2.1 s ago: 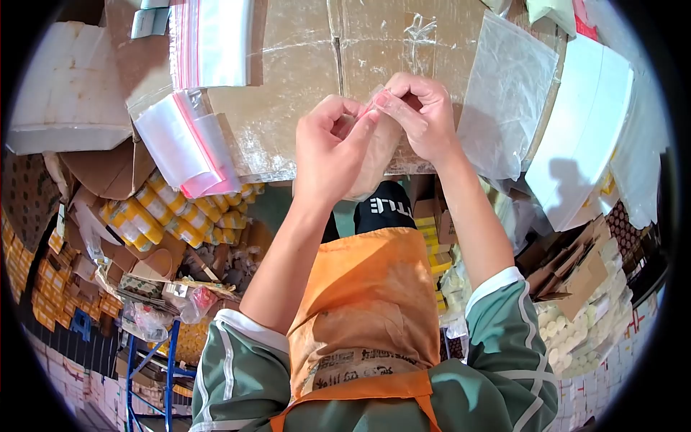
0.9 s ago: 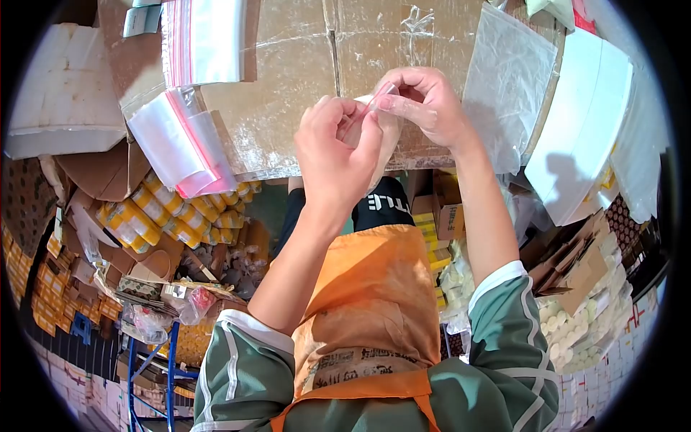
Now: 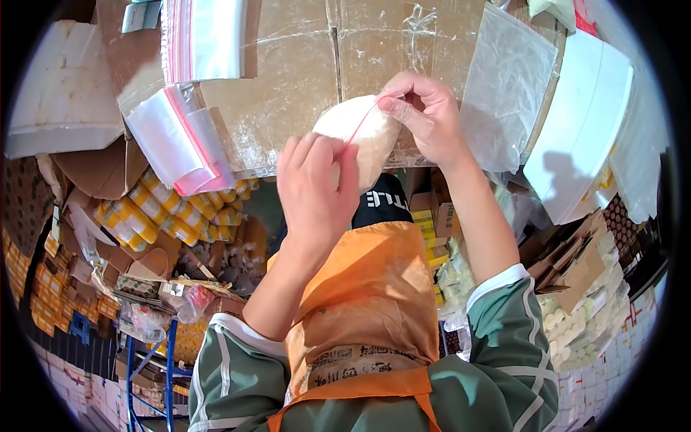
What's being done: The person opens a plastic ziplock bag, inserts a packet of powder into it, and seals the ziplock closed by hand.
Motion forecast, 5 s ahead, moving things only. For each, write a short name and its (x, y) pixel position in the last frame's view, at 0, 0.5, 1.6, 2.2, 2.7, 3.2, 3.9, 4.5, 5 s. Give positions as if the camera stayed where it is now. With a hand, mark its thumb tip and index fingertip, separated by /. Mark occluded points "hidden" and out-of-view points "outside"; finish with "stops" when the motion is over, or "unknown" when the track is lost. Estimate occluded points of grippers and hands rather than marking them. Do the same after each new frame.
clear ziplock bag of cream-colored powder: (360, 140) (354, 139) (345, 145) (353, 141) (366, 141) (369, 128) stops
left hand: (351, 149)/(342, 157) (344, 193)/(327, 177) (298, 170)/(317, 153) (322, 171)/(321, 156) (320, 185)/(327, 169) (379, 163)/(381, 156) (407, 143)/(405, 139) (404, 144)/(398, 136) (403, 147)/(397, 140)
right hand: (380, 104)/(379, 105) (379, 92)/(372, 98) (380, 172)/(381, 169) (427, 151)/(431, 136) (437, 148)/(442, 138) (431, 144)/(436, 140) (428, 137)/(425, 134) (422, 133)/(422, 131) (420, 135)/(421, 131)

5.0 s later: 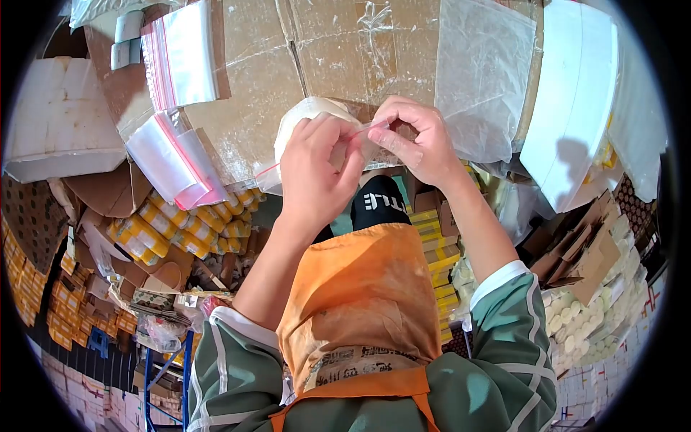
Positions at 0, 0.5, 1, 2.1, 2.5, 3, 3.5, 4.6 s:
clear ziplock bag of cream-colored powder: (320, 134) (325, 131) (325, 131) (319, 140) (309, 145) (303, 145) (290, 148) (292, 144)
left hand: (355, 147)/(349, 141) (346, 153)/(338, 147) (345, 156)/(341, 146) (306, 177)/(301, 175) (263, 202)/(258, 203) (247, 209)/(240, 211) (278, 197)/(270, 190) (265, 191)/(252, 191)
right hand: (372, 132)/(375, 128) (365, 140)/(368, 136) (365, 143)/(369, 136) (359, 146)/(363, 142) (362, 138)/(367, 135) (372, 139)/(379, 136) (329, 163)/(327, 158) (324, 147)/(332, 139)

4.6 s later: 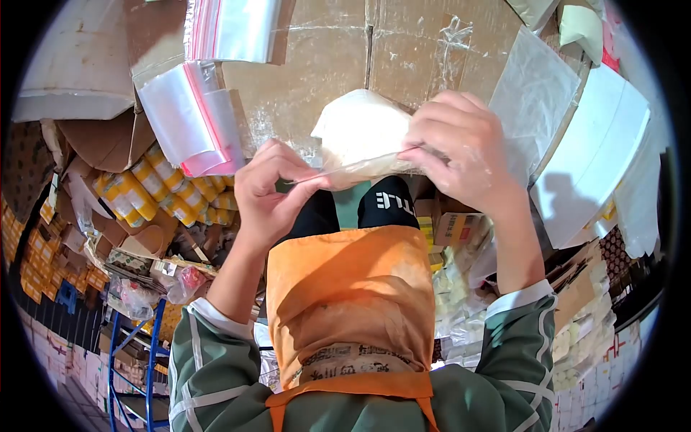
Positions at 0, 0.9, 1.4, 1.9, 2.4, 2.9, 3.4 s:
clear ziplock bag of cream-colored powder: (363, 136) (340, 96) (427, 327) outside (409, 399) (106, 267) hidden
left hand: (325, 180)/(310, 178) (358, 143)/(336, 99) (353, 171)/(409, 154) (401, 404)/(497, 276) (322, 260)/(379, 236) (98, 297)/(90, 279) (123, 260)/(125, 244)
right hand: (411, 152)/(422, 147) (355, 98)/(364, 77) (423, 243)/(442, 176) (539, 389)/(550, 300) (501, 296)/(456, 254) (94, 231)/(106, 195) (98, 276)/(99, 261)

